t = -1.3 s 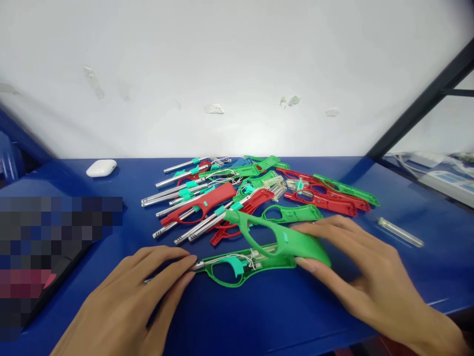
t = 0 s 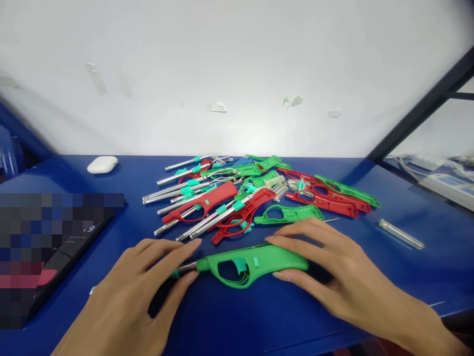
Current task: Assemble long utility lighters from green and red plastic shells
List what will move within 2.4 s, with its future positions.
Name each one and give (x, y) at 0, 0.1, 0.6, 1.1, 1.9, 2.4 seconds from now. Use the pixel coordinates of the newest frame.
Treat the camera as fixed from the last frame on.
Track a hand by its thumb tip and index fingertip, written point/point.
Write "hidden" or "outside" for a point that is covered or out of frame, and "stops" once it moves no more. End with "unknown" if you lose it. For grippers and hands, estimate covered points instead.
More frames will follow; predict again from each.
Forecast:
left hand: (195, 277)/(199, 244) (196, 281)/(200, 241) (201, 281)/(212, 263) (201, 275)/(210, 262) (194, 273)/(214, 261) (187, 278)/(217, 263)

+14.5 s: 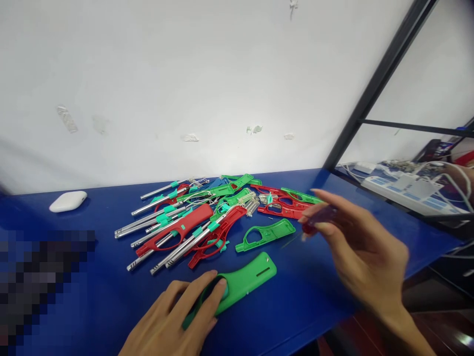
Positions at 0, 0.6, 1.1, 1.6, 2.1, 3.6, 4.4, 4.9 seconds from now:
small purple-handled screwdriver: (308, 225) (293, 231) (289, 235) (286, 240) (285, 238) (282, 237) (281, 240) (284, 237)
right hand: (312, 221)/(309, 195) (300, 224)/(303, 194) (289, 233)/(291, 203) (294, 233)/(281, 219) (287, 229)/(281, 211) (284, 222)/(274, 214) (287, 225)/(275, 220) (286, 222)/(279, 214)

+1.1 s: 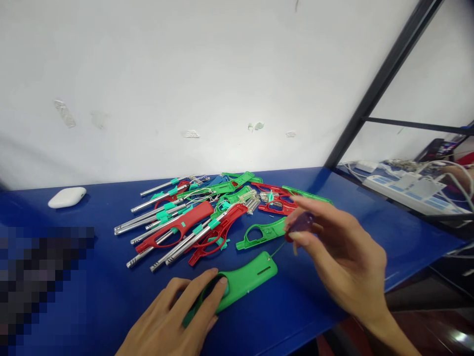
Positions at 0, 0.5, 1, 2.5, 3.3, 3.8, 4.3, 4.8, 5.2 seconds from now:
small purple-handled screwdriver: (291, 233) (288, 239) (288, 237) (285, 235) (283, 238) (286, 235) (282, 237) stops
left hand: (203, 313)/(227, 280) (206, 315)/(226, 283) (207, 318)/(227, 286) (200, 321)/(226, 287) (197, 318)/(226, 285) (199, 321)/(226, 289) (192, 320)/(226, 290) (199, 318)/(227, 286) (200, 324)/(227, 288)
right hand: (291, 231)/(295, 201) (297, 232)/(285, 217) (289, 227)/(285, 208) (286, 221)/(276, 212) (289, 223)/(278, 218) (289, 220)/(282, 212) (290, 223)/(277, 211) (290, 222)/(282, 213) (294, 223)/(289, 222)

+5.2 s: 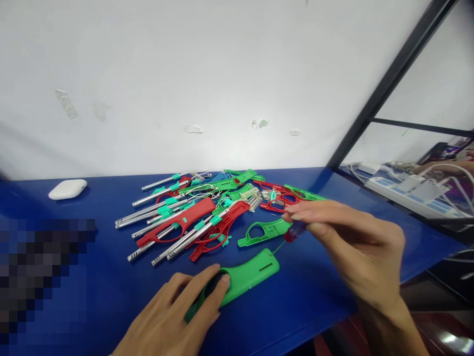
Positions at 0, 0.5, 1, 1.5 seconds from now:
right hand: (299, 220)/(295, 220) (292, 231)/(282, 212) (292, 225)/(291, 207) (301, 224)/(286, 209)

